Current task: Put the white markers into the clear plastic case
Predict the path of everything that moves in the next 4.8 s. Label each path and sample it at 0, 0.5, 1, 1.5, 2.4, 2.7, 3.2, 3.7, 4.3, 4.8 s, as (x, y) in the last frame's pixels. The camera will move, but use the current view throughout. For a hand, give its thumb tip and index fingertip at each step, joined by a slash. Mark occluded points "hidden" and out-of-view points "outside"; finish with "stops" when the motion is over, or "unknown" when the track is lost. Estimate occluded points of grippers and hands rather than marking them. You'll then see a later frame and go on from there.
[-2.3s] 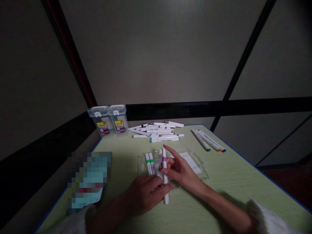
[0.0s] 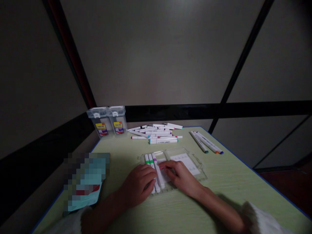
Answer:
left hand: (156, 180)/(160, 180) (154, 178)/(160, 176) (153, 179)/(160, 175) (156, 184)/(165, 175) (155, 182)/(163, 177) (154, 180)/(161, 178) (151, 145)/(155, 140) (154, 145)/(156, 142) (153, 146)/(154, 145) (152, 147)/(152, 143)
right hand: (166, 171)/(157, 169) (166, 172)/(158, 169) (164, 175)/(151, 168) (165, 174)/(153, 169) (174, 174)/(157, 170) (173, 173)/(156, 171) (173, 175)/(158, 170) (172, 175)/(158, 170) (171, 174)/(159, 171) (172, 167)/(162, 167)

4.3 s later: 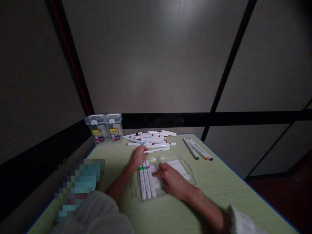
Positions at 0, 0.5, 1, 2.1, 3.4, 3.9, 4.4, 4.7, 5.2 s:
white marker with teal-green ends: (157, 150) (157, 150) (157, 157) (155, 164) (150, 162) (152, 163) stops
left hand: (147, 153)/(149, 152) (146, 154)/(146, 150) (143, 163)/(145, 160) (136, 159)/(137, 174) (132, 155)/(133, 171) (135, 159)/(136, 174) (137, 162)/(137, 171) (136, 160)/(137, 171) (136, 158)/(140, 170)
right hand: (163, 180)/(152, 177) (164, 173)/(155, 174) (177, 149)/(172, 150) (170, 152)/(174, 163) (167, 155)/(166, 156) (169, 153)/(170, 159) (168, 153)/(166, 164) (165, 156)/(166, 165) (164, 157)/(167, 167)

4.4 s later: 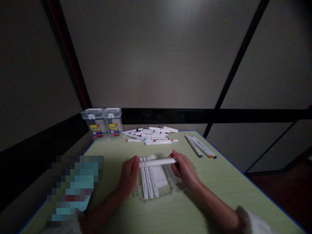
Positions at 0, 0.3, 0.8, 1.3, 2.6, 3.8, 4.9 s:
left hand: (138, 159)/(138, 169) (137, 158)/(138, 169) (137, 156)/(141, 168) (139, 156)/(142, 170) (138, 157)/(142, 169) (138, 156)/(141, 164) (140, 157)/(139, 154)
right hand: (172, 150)/(169, 162) (168, 153)/(169, 163) (167, 154)/(170, 165) (168, 154)/(168, 161) (166, 157)/(168, 162) stops

